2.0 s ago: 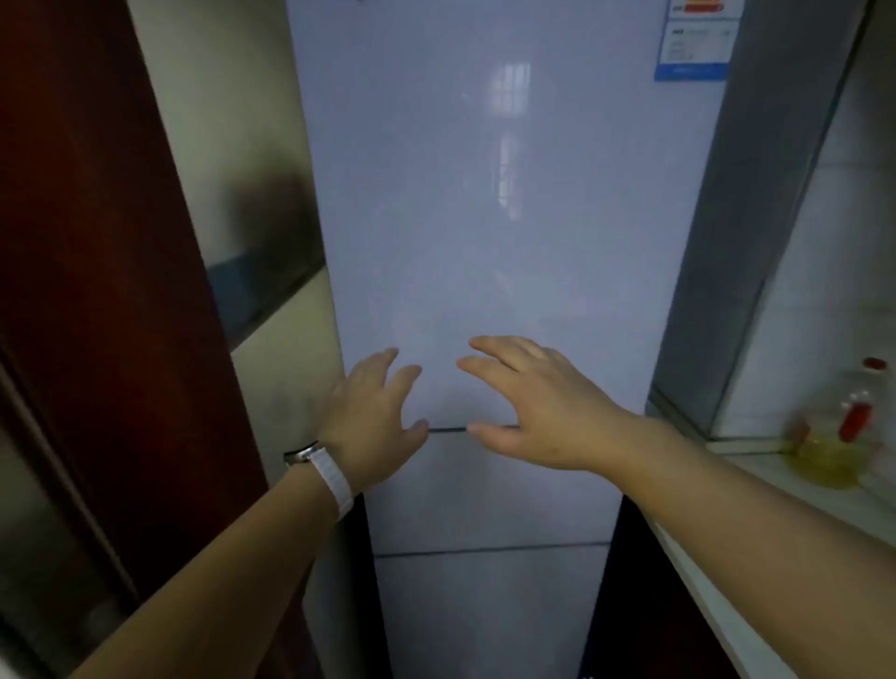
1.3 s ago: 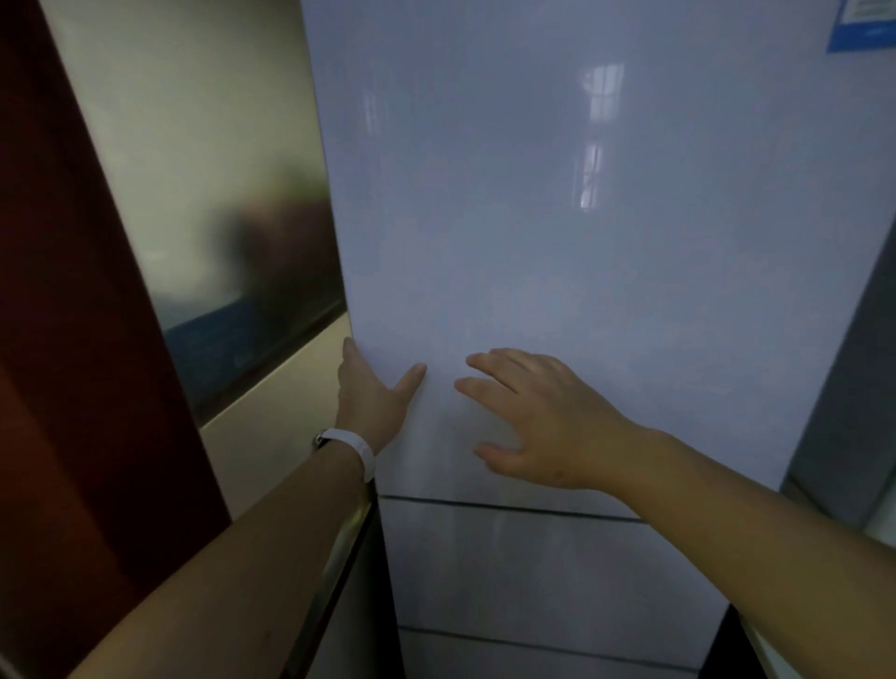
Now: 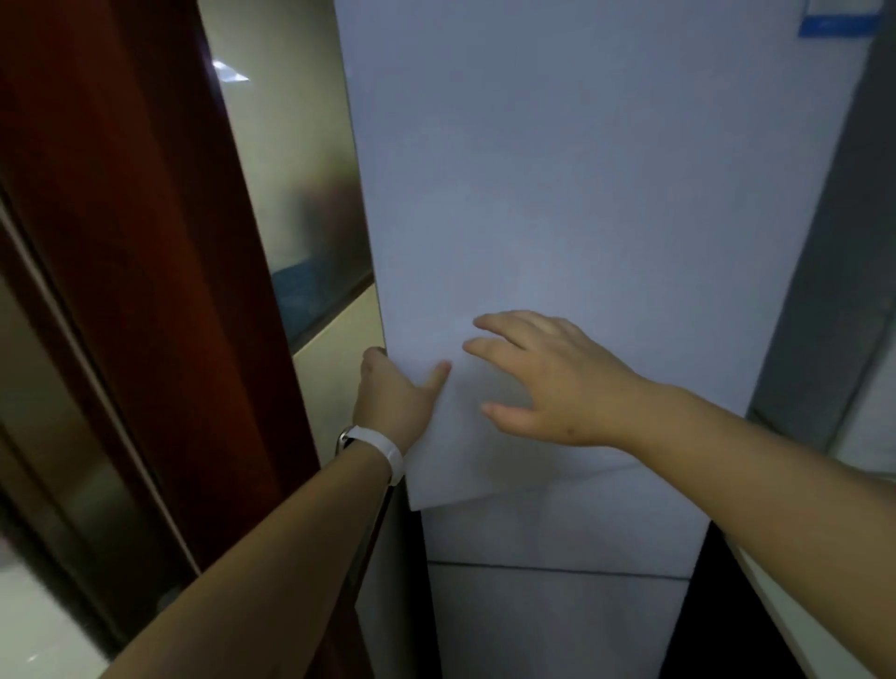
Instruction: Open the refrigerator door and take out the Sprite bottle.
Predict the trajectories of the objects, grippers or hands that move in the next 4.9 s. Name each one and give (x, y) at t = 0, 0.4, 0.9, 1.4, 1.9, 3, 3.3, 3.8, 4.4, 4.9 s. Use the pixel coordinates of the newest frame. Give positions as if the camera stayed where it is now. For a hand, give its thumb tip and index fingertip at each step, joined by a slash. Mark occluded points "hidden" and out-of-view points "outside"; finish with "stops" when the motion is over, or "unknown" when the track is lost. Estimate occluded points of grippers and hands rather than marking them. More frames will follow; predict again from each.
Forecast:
white upper refrigerator door: (595, 196) (581, 247) (759, 285) outside outside outside outside outside stops
left hand: (448, 360)/(398, 356) (446, 466)/(423, 433) (583, 632)/(558, 537) outside outside outside outside outside outside outside
right hand: (489, 406)/(472, 344) (454, 558)/(450, 452) outside/(627, 622) unknown

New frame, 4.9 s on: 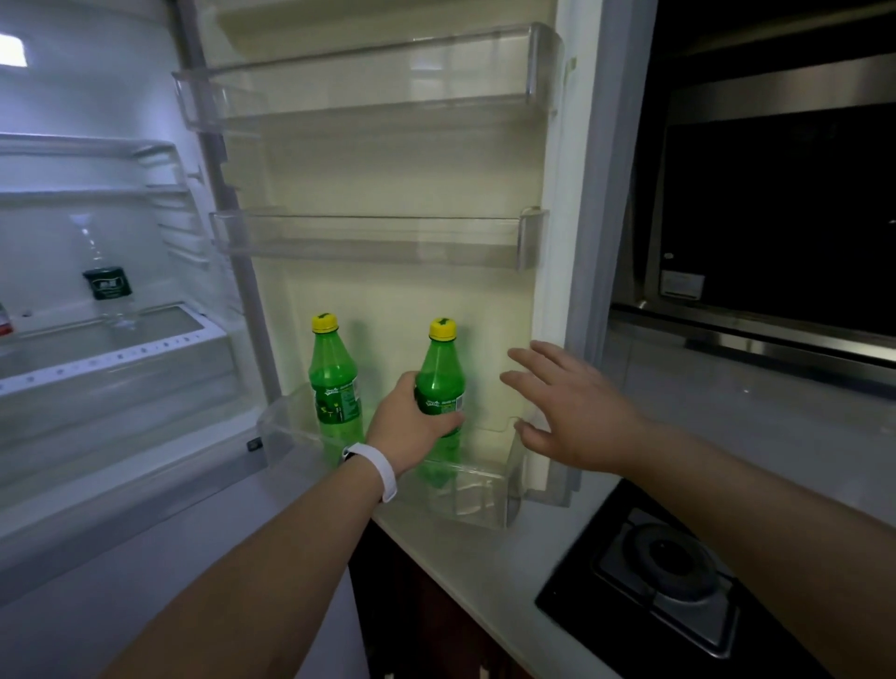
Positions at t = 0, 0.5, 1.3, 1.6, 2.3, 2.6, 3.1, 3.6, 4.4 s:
white upper refrigerator door: (399, 224) (399, 224) (398, 228) (396, 230) (382, 243) (369, 251) (251, 274) (92, 262) (45, 236)
green Sprite bottle: (440, 403) (468, 366) (604, 459) (608, 464) (594, 538) (488, 600) outside outside outside
yellow bottle cap: (442, 329) (463, 276) (591, 358) (596, 369) (569, 394) (450, 426) (81, 599) outside outside
left hand: (465, 415)/(439, 383) (490, 385)/(459, 336) (615, 477)/(571, 425) (620, 483)/(579, 433) (616, 550)/(548, 479) (508, 594)/(457, 512) outside outside outside
right hand: (518, 428)/(506, 377) (545, 416)/(528, 359) (598, 385)/(609, 312) (581, 387)/(607, 310) (571, 447)/(580, 360) (536, 483)/(533, 389) (323, 623)/(305, 492) outside outside

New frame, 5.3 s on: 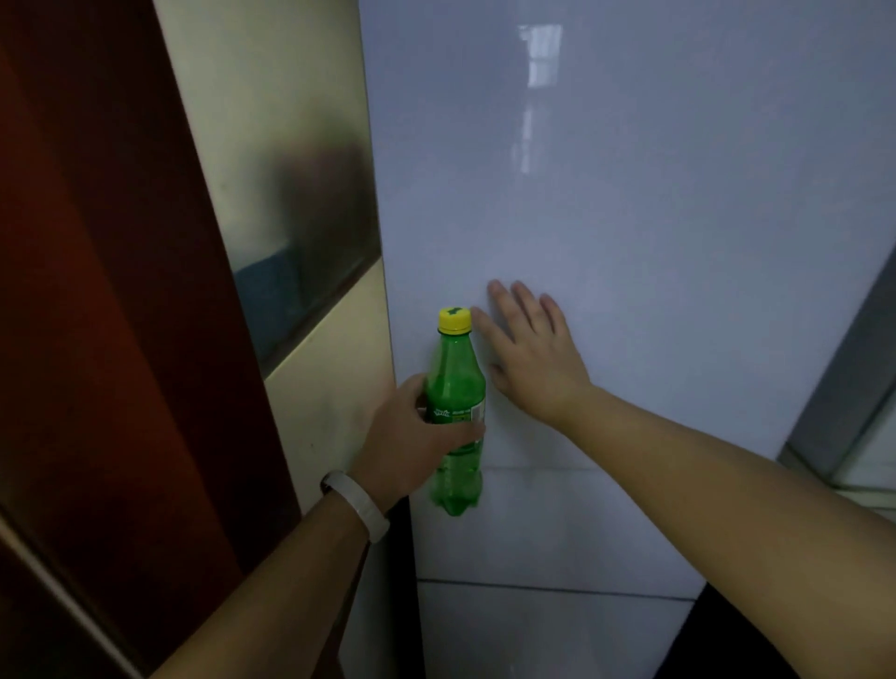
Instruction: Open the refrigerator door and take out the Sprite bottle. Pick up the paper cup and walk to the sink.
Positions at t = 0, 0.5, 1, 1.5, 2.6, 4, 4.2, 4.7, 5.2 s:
white upper refrigerator door: (609, 182) (614, 186) (596, 207) (596, 207) hidden hidden hidden hidden hidden
green Sprite bottle: (456, 413) (468, 404) (541, 429) (800, 458) outside outside outside outside hidden
yellow bottle cap: (454, 321) (465, 315) (552, 338) (809, 357) outside outside outside outside hidden
left hand: (480, 427)/(458, 387) (491, 416)/(472, 383) (567, 447)/(550, 408) (833, 491)/(810, 438) outside outside outside outside unknown
right hand: (506, 364)/(484, 306) (505, 352)/(481, 302) (606, 399)/(605, 333) outside outside outside outside outside unknown

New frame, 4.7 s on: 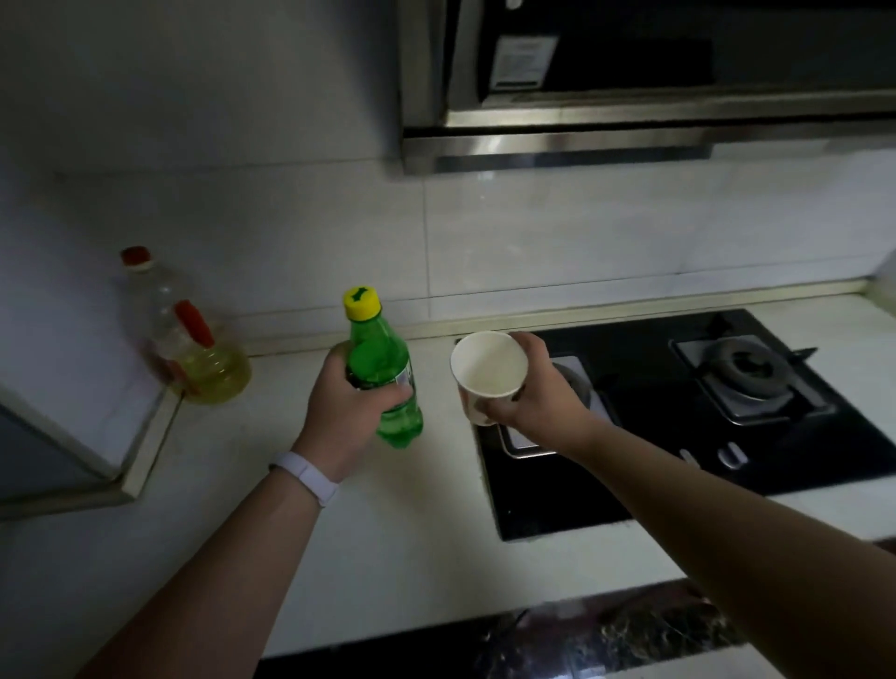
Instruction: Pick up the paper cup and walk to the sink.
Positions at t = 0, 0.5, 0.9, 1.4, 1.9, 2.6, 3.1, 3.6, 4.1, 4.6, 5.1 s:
green Sprite bottle: (384, 371) (664, 383) outside outside outside outside outside outside outside outside outside
yellow bottle cap: (361, 302) (659, 296) outside outside outside outside outside outside outside outside outside
white paper cup with red logo: (489, 374) (753, 408) outside outside outside outside outside outside outside outside outside
left hand: (406, 390)/(383, 352) (694, 413)/(671, 366) outside outside outside outside outside outside outside outside outside
right hand: (474, 402)/(505, 335) (791, 448)/(833, 371) outside outside outside outside outside outside outside outside outside

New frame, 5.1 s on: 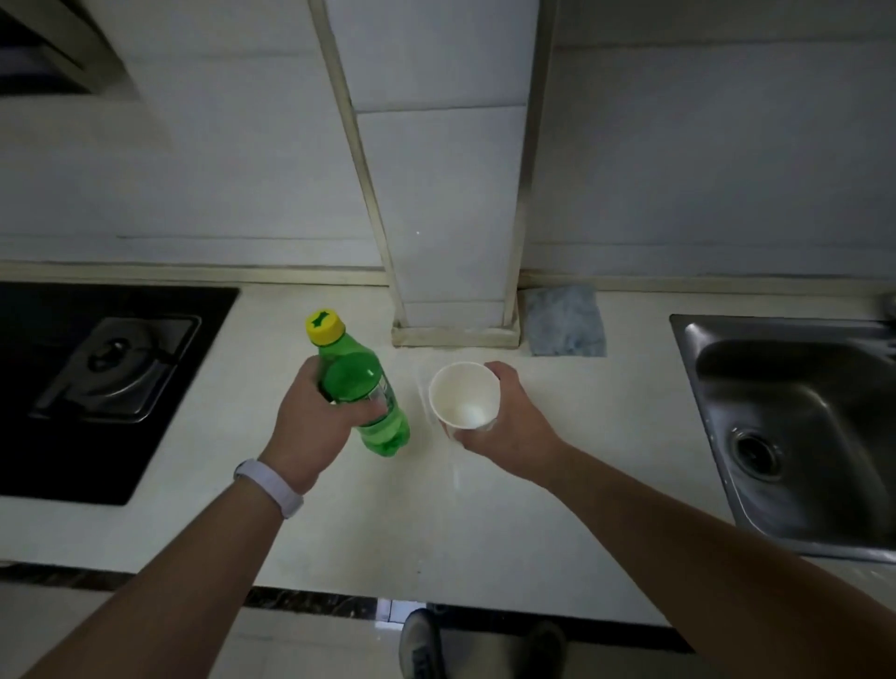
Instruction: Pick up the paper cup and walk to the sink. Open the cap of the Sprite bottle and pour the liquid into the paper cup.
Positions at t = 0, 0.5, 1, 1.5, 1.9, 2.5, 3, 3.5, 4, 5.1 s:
green Sprite bottle: (360, 388) (344, 409) (326, 390) (345, 331) (356, 356) (355, 388) (343, 393) (348, 403) (347, 390) (366, 373)
yellow bottle cap: (325, 326) (317, 355) (305, 324) (331, 254) (364, 267) (352, 303) (345, 308) (340, 330) (355, 309) (378, 288)
white paper cup with red logo: (463, 399) (451, 419) stops
left hand: (385, 405)/(359, 365) (367, 429)/(345, 389) (350, 412)/(334, 363) (374, 355)/(346, 300) (383, 380)/(365, 315) (374, 418)/(372, 347) (365, 424)/(358, 347) (363, 440)/(366, 358) (371, 421)/(358, 351) (388, 405)/(384, 333)
right hand: (450, 434)/(476, 369) (439, 452)/(467, 390) (465, 420)/(486, 359) (353, 252)/(370, 237) (324, 275)/(357, 251) (334, 318)/(349, 298) (310, 317)/(373, 300) (321, 341)/(349, 325) (309, 325)/(369, 304) (340, 292)/(399, 287)

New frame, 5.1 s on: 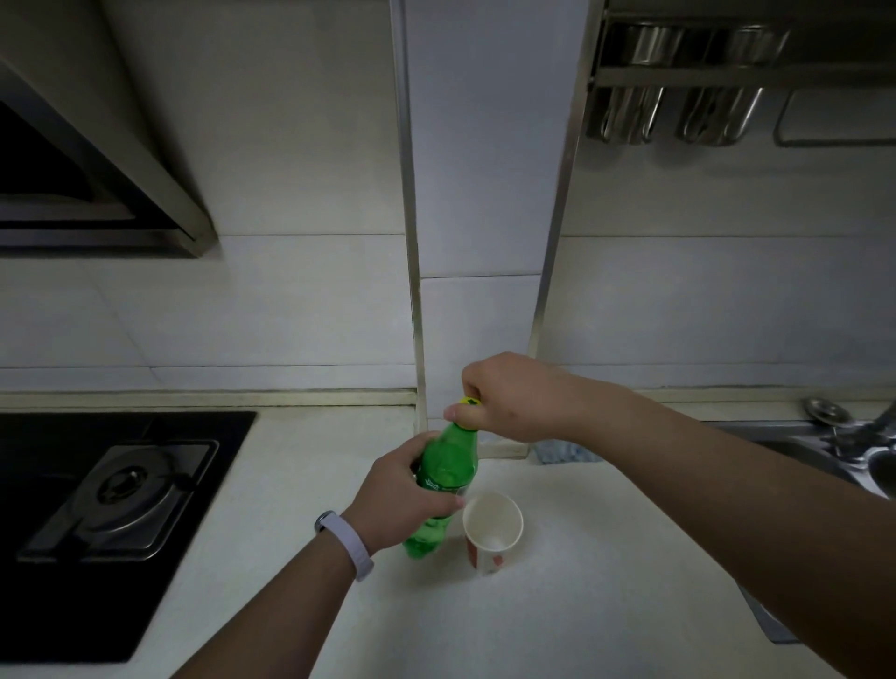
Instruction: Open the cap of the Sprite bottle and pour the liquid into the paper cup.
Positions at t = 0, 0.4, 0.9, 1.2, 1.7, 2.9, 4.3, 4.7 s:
green Sprite bottle: (444, 477) (442, 474) (439, 471) (438, 472) (435, 479) (409, 500) (446, 603) (445, 615)
yellow bottle cap: (468, 405) (462, 401) (460, 399) (459, 398) (456, 402) (477, 426) (545, 496) (547, 499)
left hand: (465, 505)/(456, 442) (462, 500)/(452, 437) (459, 500)/(445, 435) (454, 500)/(442, 436) (455, 507)/(446, 445) (430, 524)/(417, 460) (476, 604)/(460, 559) (475, 609)/(454, 563)
right hand: (442, 409)/(480, 404) (455, 422)/(425, 382) (445, 409)/(440, 384) (427, 404)/(453, 381) (428, 409)/(450, 395) (463, 437)/(469, 429) (536, 503)/(538, 498) (540, 506)/(539, 499)

